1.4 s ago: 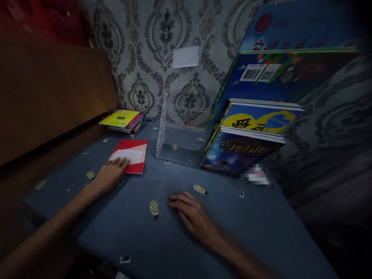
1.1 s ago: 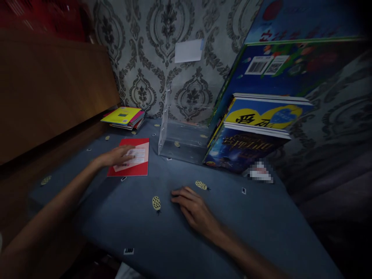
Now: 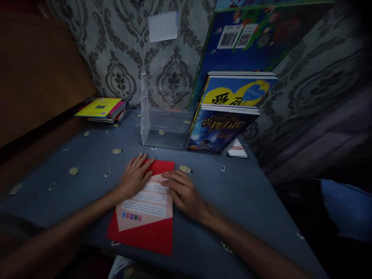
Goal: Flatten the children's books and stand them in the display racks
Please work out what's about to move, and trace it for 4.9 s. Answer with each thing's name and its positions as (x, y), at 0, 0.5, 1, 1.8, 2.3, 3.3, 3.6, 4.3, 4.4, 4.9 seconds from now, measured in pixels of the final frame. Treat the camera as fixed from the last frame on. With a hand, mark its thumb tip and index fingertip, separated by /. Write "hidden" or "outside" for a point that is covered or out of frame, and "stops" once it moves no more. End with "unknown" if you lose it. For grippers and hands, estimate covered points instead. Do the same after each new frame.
red children's picture book: (146, 201) (172, 205) (173, 204) (172, 203) (172, 188) (176, 182) (177, 182) (173, 182) (171, 183) (169, 185)
left hand: (151, 171)/(153, 159) (157, 171)/(164, 165) (157, 174)/(162, 172) (157, 174)/(161, 173) (158, 164)/(160, 164) (191, 195)/(204, 193) (190, 214)/(206, 215) (174, 185)/(181, 180) (169, 177)/(175, 170) (167, 175)/(173, 170)
right hand: (170, 184)/(159, 185) (170, 185)/(162, 176) (163, 176)/(157, 162) (191, 181)/(183, 169) (189, 169)/(181, 160) (195, 166)/(187, 151) (193, 165)/(186, 152) (188, 173)/(181, 162) (187, 178)/(180, 166) (149, 234)/(136, 223)

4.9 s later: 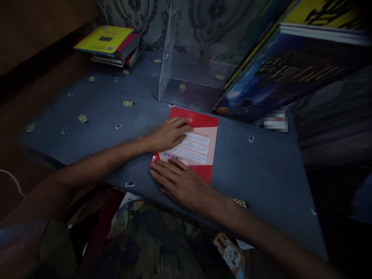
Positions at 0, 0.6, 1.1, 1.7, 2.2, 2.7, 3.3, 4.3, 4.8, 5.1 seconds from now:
red children's picture book: (187, 146) (188, 144) (188, 144) (183, 146) (179, 137) (189, 138) (188, 136) (182, 137) (175, 144) (176, 139)
left hand: (185, 136)/(192, 132) (185, 137)/(193, 131) (185, 136)/(194, 130) (190, 139)/(187, 134) (204, 154)/(202, 142) (212, 153)/(207, 148) (215, 152)/(204, 151) (212, 155)/(204, 152) (162, 137)/(167, 127) (165, 140)/(163, 129)
right hand: (161, 185)/(149, 174) (173, 203)/(161, 183) (207, 215)/(190, 194) (191, 216)/(184, 197) (180, 204)/(176, 196) (249, 148)/(237, 134) (248, 148)/(235, 136) (232, 161)/(219, 155) (213, 158)/(212, 142) (206, 128)/(204, 115)

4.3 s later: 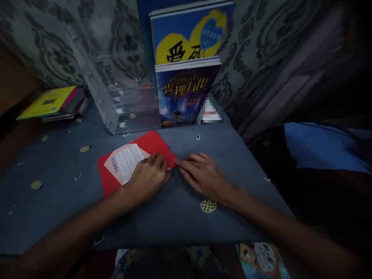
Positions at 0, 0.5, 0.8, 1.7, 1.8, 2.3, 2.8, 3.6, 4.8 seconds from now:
red children's picture book: (135, 164) (135, 172) (136, 167) (134, 161) (134, 162) (134, 163) (134, 163) (134, 163) (129, 159)
left hand: (168, 169)/(164, 167) (122, 170)/(125, 158) (125, 172)/(123, 161) (151, 193)/(153, 184) (150, 192)/(152, 185) (149, 193)/(152, 186) (148, 191)/(153, 186) (150, 193)/(152, 186) (108, 159)/(107, 149)
right hand: (181, 169)/(172, 166) (170, 171)/(165, 157) (156, 146)/(152, 135) (153, 143)/(150, 135) (153, 143)/(150, 137) (169, 184)/(154, 178) (171, 189)/(153, 182) (168, 199)/(149, 195) (162, 198)/(153, 199)

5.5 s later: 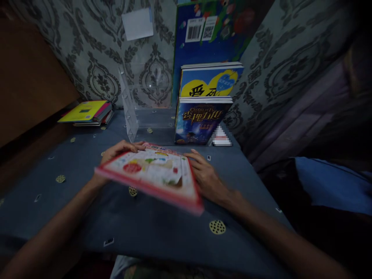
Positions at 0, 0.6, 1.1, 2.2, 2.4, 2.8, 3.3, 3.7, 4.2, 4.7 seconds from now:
red children's picture book: (154, 170) (158, 180) (161, 177) stops
left hand: (137, 160)/(135, 154) (138, 171)/(147, 169) (148, 174)/(152, 171) (146, 160)/(147, 154) (146, 159)/(147, 154) (172, 157)/(176, 154) (176, 158)/(181, 152) (180, 175)/(187, 169) (176, 217)/(188, 209) (175, 214)/(178, 211)
right hand: (184, 172)/(173, 168) (187, 172)/(174, 168) (183, 163)/(175, 158) (173, 160)/(170, 151) (176, 161)/(172, 151) (181, 157)/(173, 147) (183, 154)/(176, 144) (183, 154)/(177, 145) (179, 157)/(176, 147) (181, 167)/(174, 163)

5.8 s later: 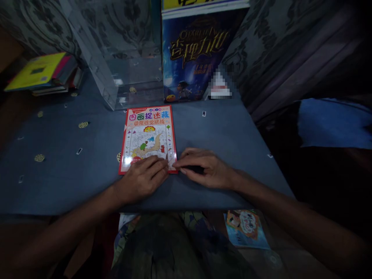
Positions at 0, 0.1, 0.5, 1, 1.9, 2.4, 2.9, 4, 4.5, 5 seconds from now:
red children's picture book: (149, 139) (149, 138) (147, 139) (149, 141) (150, 140) (147, 145) (147, 144) (137, 141) (104, 118) (111, 122)
left hand: (167, 172)/(169, 170) (166, 173)/(170, 169) (162, 168)/(167, 157) (141, 139)/(137, 125) (130, 125)/(129, 119) (127, 123)/(126, 119) (127, 122)/(126, 120) (113, 117)/(114, 115) (58, 93)/(75, 98) (80, 121)/(89, 127)
right hand: (181, 168)/(171, 170) (181, 170)/(170, 172) (179, 171)/(169, 172) (166, 139)/(162, 128) (161, 127)/(161, 110) (162, 125)/(160, 109) (191, 79)/(187, 68) (164, 96)/(169, 72) (123, 105)/(131, 110) (138, 115)/(136, 117)

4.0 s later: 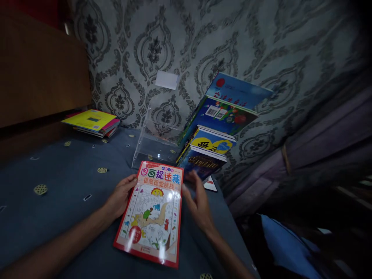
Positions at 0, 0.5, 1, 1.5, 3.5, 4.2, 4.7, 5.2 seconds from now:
red children's picture book: (153, 209) (149, 187) (149, 190) (147, 188) (187, 65) (181, 80) (181, 88) (177, 94)
left hand: (142, 180)/(142, 177) (132, 161)/(131, 161) (131, 181)/(127, 184) (129, 186)/(125, 185) unknown
right hand: (185, 184)/(189, 170) (172, 190)/(166, 187) (171, 194)/(166, 192) (173, 200)/(166, 194) (210, 75)/(205, 80) (203, 80)/(204, 73) (210, 68)/(211, 55) (206, 69)/(202, 68)

